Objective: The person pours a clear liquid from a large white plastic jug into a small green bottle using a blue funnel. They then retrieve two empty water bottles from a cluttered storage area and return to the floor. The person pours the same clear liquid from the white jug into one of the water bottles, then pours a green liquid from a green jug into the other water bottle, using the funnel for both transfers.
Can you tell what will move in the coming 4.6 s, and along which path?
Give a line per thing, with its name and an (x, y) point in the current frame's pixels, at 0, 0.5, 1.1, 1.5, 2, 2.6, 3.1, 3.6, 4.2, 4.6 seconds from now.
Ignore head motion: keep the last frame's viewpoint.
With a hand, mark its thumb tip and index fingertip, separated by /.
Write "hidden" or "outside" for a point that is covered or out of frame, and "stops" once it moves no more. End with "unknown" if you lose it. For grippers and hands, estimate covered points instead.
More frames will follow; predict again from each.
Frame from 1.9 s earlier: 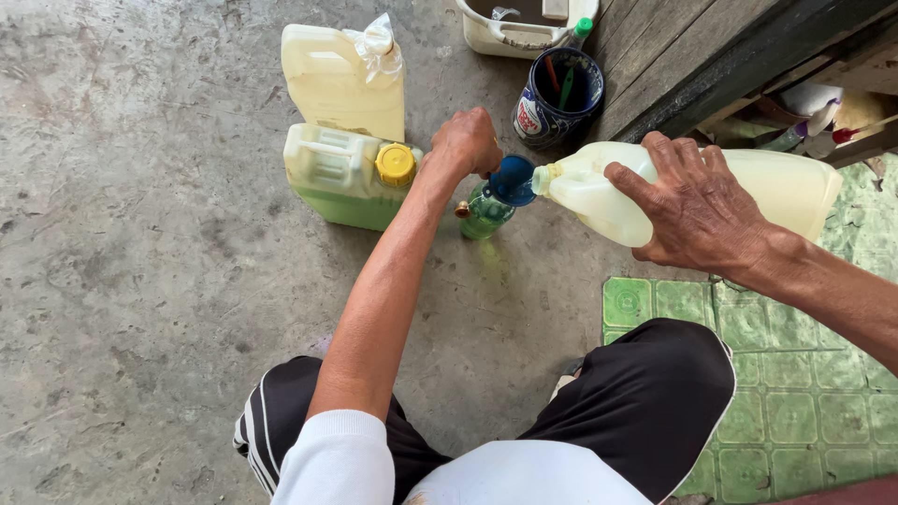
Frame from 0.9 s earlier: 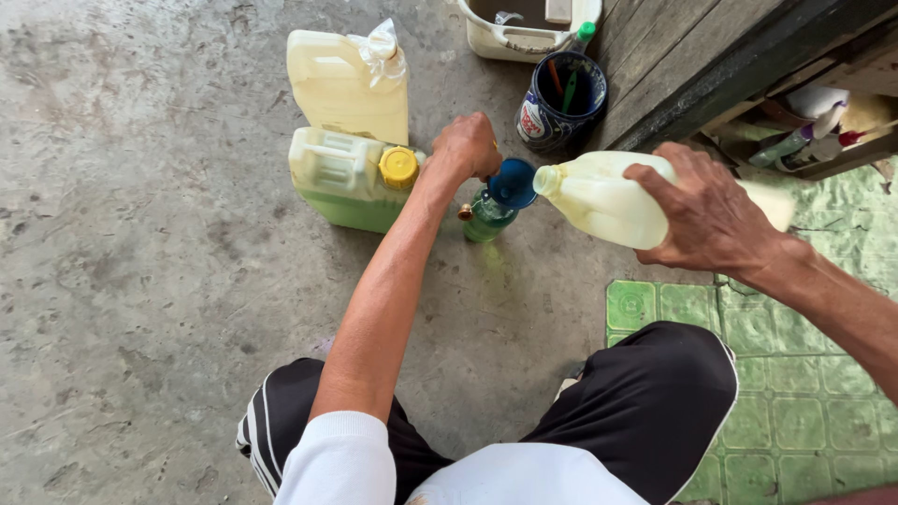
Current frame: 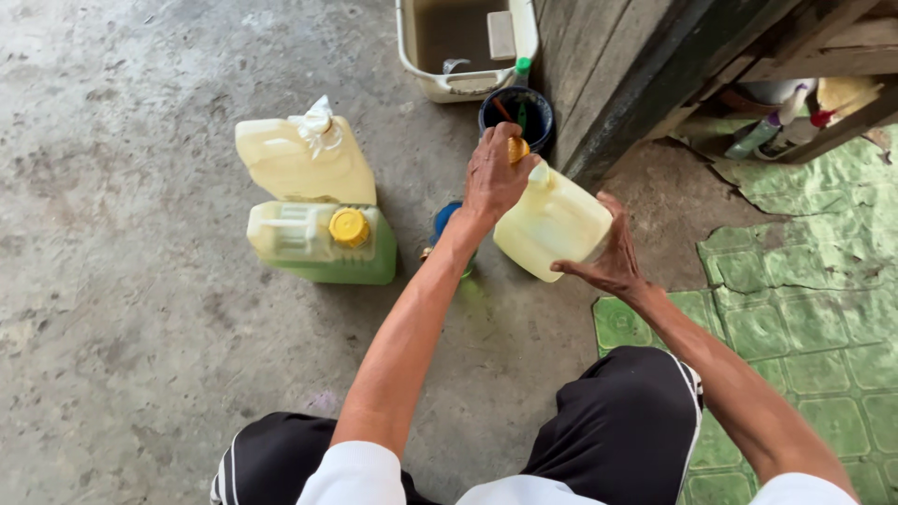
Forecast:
yellow jug cap: (516, 149) (529, 176) (552, 178) (563, 176) (557, 179) (545, 184) (545, 184) hidden hidden hidden
blue funnel: (449, 219) (449, 219) (449, 219) (449, 219) (449, 219) (463, 235) (500, 207) (539, 181) (547, 181) (547, 181)
left hand: (535, 159)/(515, 132) (536, 199)/(534, 150) (476, 210)/(450, 189) (444, 253)/(431, 231) (440, 249)/(439, 246) (442, 223)/(442, 224) (450, 228)/(458, 224) (452, 237)/(450, 233) (444, 232)/(447, 240) (453, 228)/(454, 227)
right hand: (556, 270)/(601, 199) (551, 191)/(550, 151) (555, 194)/(547, 162) (553, 194)/(572, 167) (561, 197)/(546, 163) (496, 253)/(491, 245) (531, 208)/(526, 202) (565, 174)/(563, 175) (593, 155)/(590, 145) (471, 229)/(472, 235)

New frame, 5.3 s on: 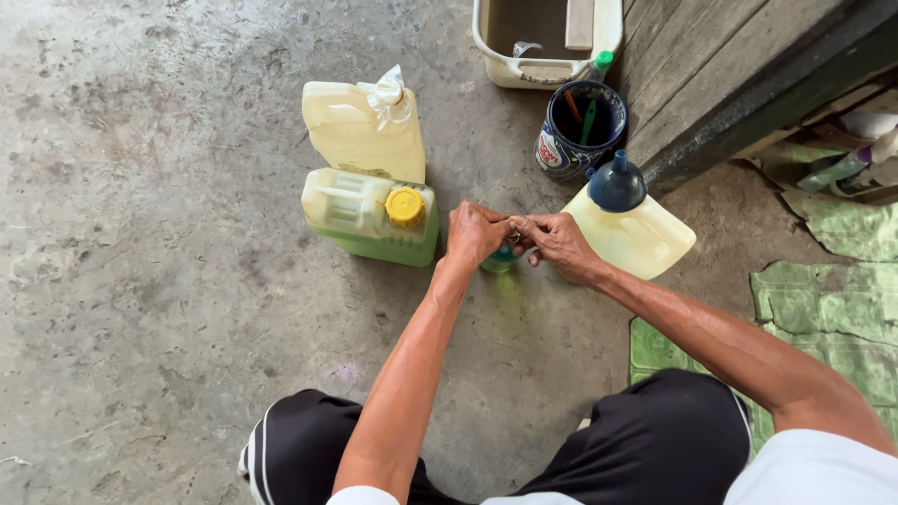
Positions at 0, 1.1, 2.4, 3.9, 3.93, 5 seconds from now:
small green bottle: (498, 254) (539, 213) hidden hidden hidden hidden
left hand: (508, 220)/(506, 216) (535, 173)/(518, 188) unknown
right hand: (519, 219)/(506, 222) (523, 251)/(523, 195) unknown

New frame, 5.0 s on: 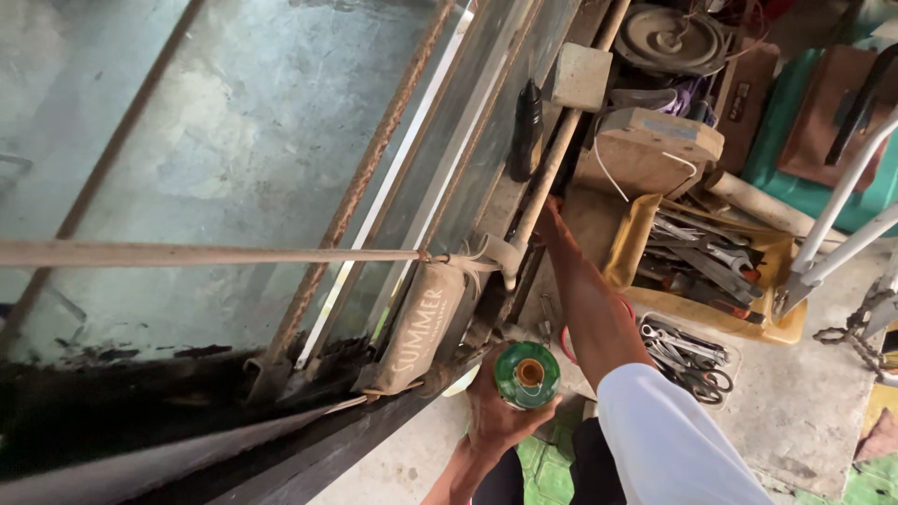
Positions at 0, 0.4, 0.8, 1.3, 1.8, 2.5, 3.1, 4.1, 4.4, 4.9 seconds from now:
small green bottle: (526, 375) (527, 376) (527, 351) (534, 271) (537, 225) (550, 224) (514, 218) stops
clear water bottle with red and blue label: hidden hidden (554, 225) (771, 368) outside outside outside outside outside outside
light blue bottle cap: hidden hidden hidden (717, 253) outside outside outside outside outside outside
left hand: (556, 398)/(512, 347) (557, 397)/(521, 348) (567, 375)/(526, 326) (610, 307)/(557, 263) (599, 246)/(550, 216) (628, 262)/(568, 224) outside outside outside outside
right hand: (516, 198)/(521, 190) (515, 193)/(519, 184) (551, 210)/(546, 201) outside/(821, 397) outside outside outside outside outside outside

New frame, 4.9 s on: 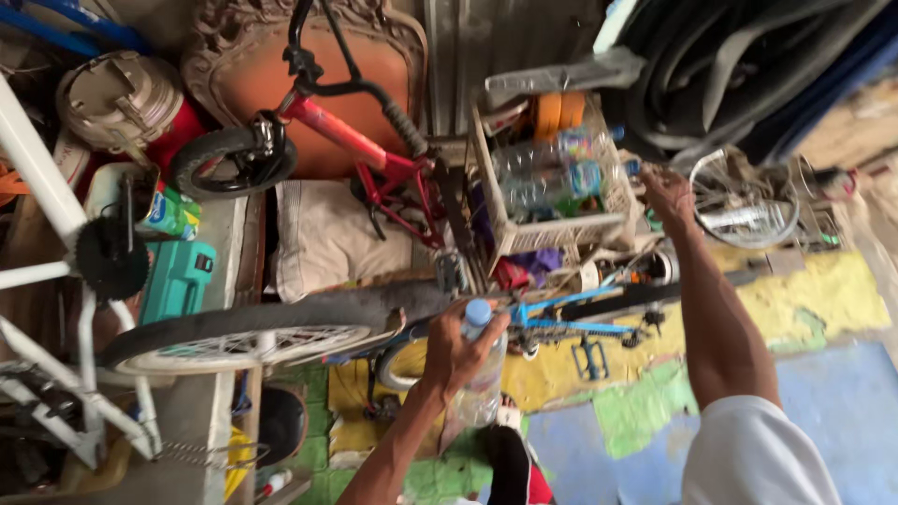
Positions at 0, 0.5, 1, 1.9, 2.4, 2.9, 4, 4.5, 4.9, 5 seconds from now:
clear water bottle with red and blue label: (478, 372) (478, 380) (469, 406) outside outside outside outside outside outside outside
clear Aqua water bottle: (547, 154) (547, 154) (569, 158) outside outside outside outside outside outside outside
clear Aqua water bottle: (558, 187) (558, 187) (573, 201) outside outside outside outside outside outside outside
light blue bottle cap: (478, 311) (463, 325) (459, 346) outside outside outside outside outside outside outside
left hand: (504, 318)/(492, 304) (491, 324)/(477, 314) (485, 348)/(471, 335) outside outside outside outside outside outside outside
right hand: (643, 170)/(652, 174) (618, 135)/(644, 128) (646, 141)/(664, 141) (197, 449)/(164, 429) outside outside outside outside outside outside

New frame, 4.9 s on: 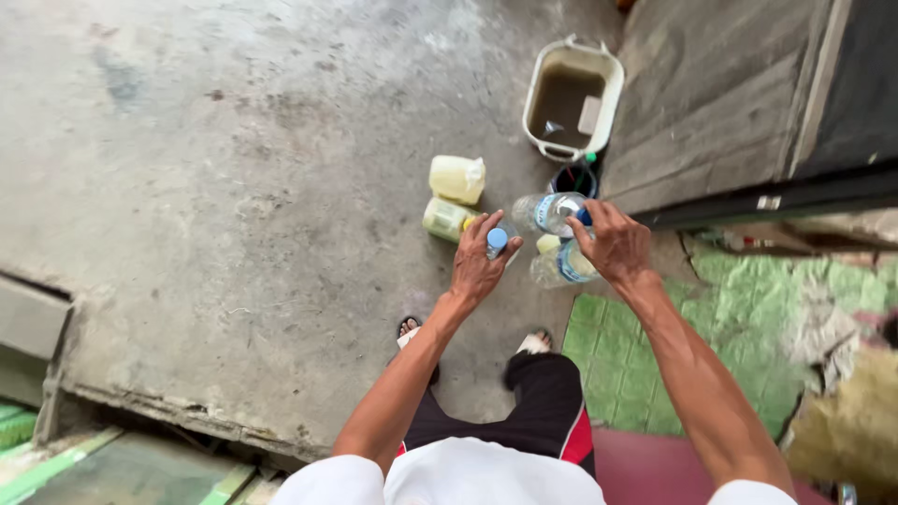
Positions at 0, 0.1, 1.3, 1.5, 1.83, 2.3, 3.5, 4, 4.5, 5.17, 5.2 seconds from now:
clear water bottle with red and blue label: (497, 252) (493, 247) (478, 245) (481, 241) (478, 240) (479, 242) (471, 237) stops
clear Aqua water bottle: (547, 213) (541, 205) (484, 234) stops
clear Aqua water bottle: (567, 264) (557, 263) (508, 250) (506, 251) (509, 247) (509, 249) (511, 242) stops
light blue bottle cap: (497, 238) (493, 233) (480, 238) (483, 230) (481, 230) (481, 233) (474, 227) (474, 227) (474, 227) (473, 217) (473, 217)
dark blue bottle cap: hidden hidden hidden hidden hidden hidden (528, 223) (526, 225) (534, 285) (498, 276) (498, 276)
dark blue bottle cap: (584, 216) (570, 209) (490, 231) (490, 229) (491, 228) (485, 223) stops
left hand: (519, 243)/(498, 213) (514, 240)/(496, 211) (493, 243)/(480, 220) (492, 241)/(477, 218) (487, 237)/(480, 221) (490, 242)/(478, 220) (518, 254)/(501, 225) (517, 254)/(503, 223) (518, 255)/(501, 222) (480, 230)/(470, 212) (480, 231)/(470, 213)
right hand: (569, 222)/(586, 208) (562, 222)/(576, 207) (494, 222)/(505, 214) (494, 222)/(504, 210) (497, 218)/(508, 213) (496, 219)/(511, 194) (506, 233)/(525, 232) (512, 242)/(511, 228) (518, 291)/(522, 285) (466, 224)/(478, 217) (466, 223)/(477, 217)

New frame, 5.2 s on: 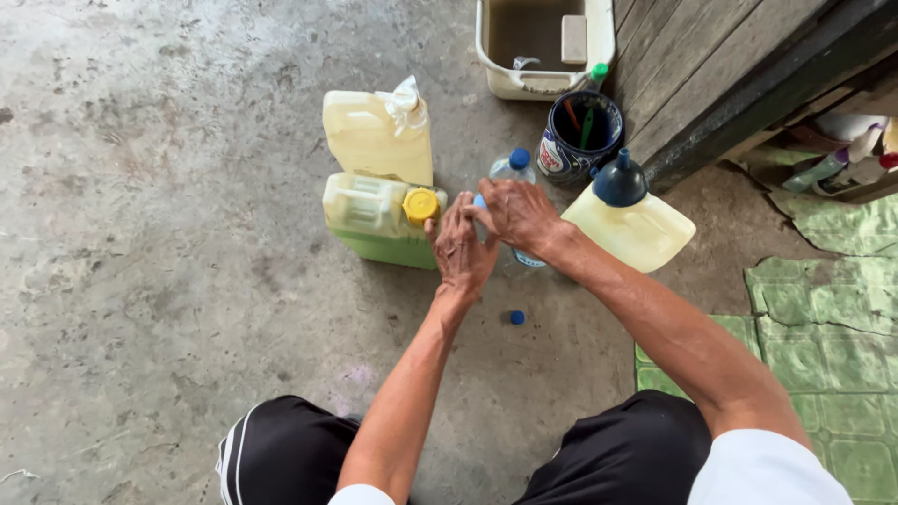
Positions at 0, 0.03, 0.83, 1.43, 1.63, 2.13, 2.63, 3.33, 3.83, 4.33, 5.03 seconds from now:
blue funnel: (620, 181) (620, 181) (620, 181) (620, 181) (620, 181) (620, 181) (620, 181) (620, 181) (694, 151) (625, 194) (594, 189)
clear water bottle with red and blue label: (477, 230) (476, 231) (487, 212) (493, 217) stops
clear Aqua water bottle: (511, 173) (511, 173) (511, 173) (515, 170) (514, 172) (518, 168) (518, 167) (543, 164) stops
clear Aqua water bottle: (529, 252) (529, 252) (529, 252) (529, 252) (529, 252) (529, 252) (529, 252) (529, 252) (529, 252) (529, 252) (555, 236)
light blue bottle cap: (480, 202) (479, 202) (503, 314) stops
dark blue bottle cap: (519, 159) (519, 159) (519, 159) (524, 136) (522, 138) hidden hidden (553, 384) stops
left hand: (495, 225)/(472, 195) (495, 227)/(472, 198) (518, 206)/(474, 170) (515, 180)/(509, 144) (515, 177)/(508, 143) (518, 180)/(515, 146) (518, 180)/(511, 150) (534, 157)/(498, 109) (553, 163)/(541, 129) (556, 208)/(565, 160) (574, 222)/(572, 197)
right hand: (472, 210)/(491, 196) (472, 209)/(489, 196) (531, 276)/(530, 260) (511, 156)/(530, 144) (520, 156)/(517, 140) (546, 159)/(512, 148) (531, 147)/(508, 134) (636, 203)/(676, 166) (642, 190)/(671, 135) (640, 223)/(623, 172) (610, 221)/(594, 142)

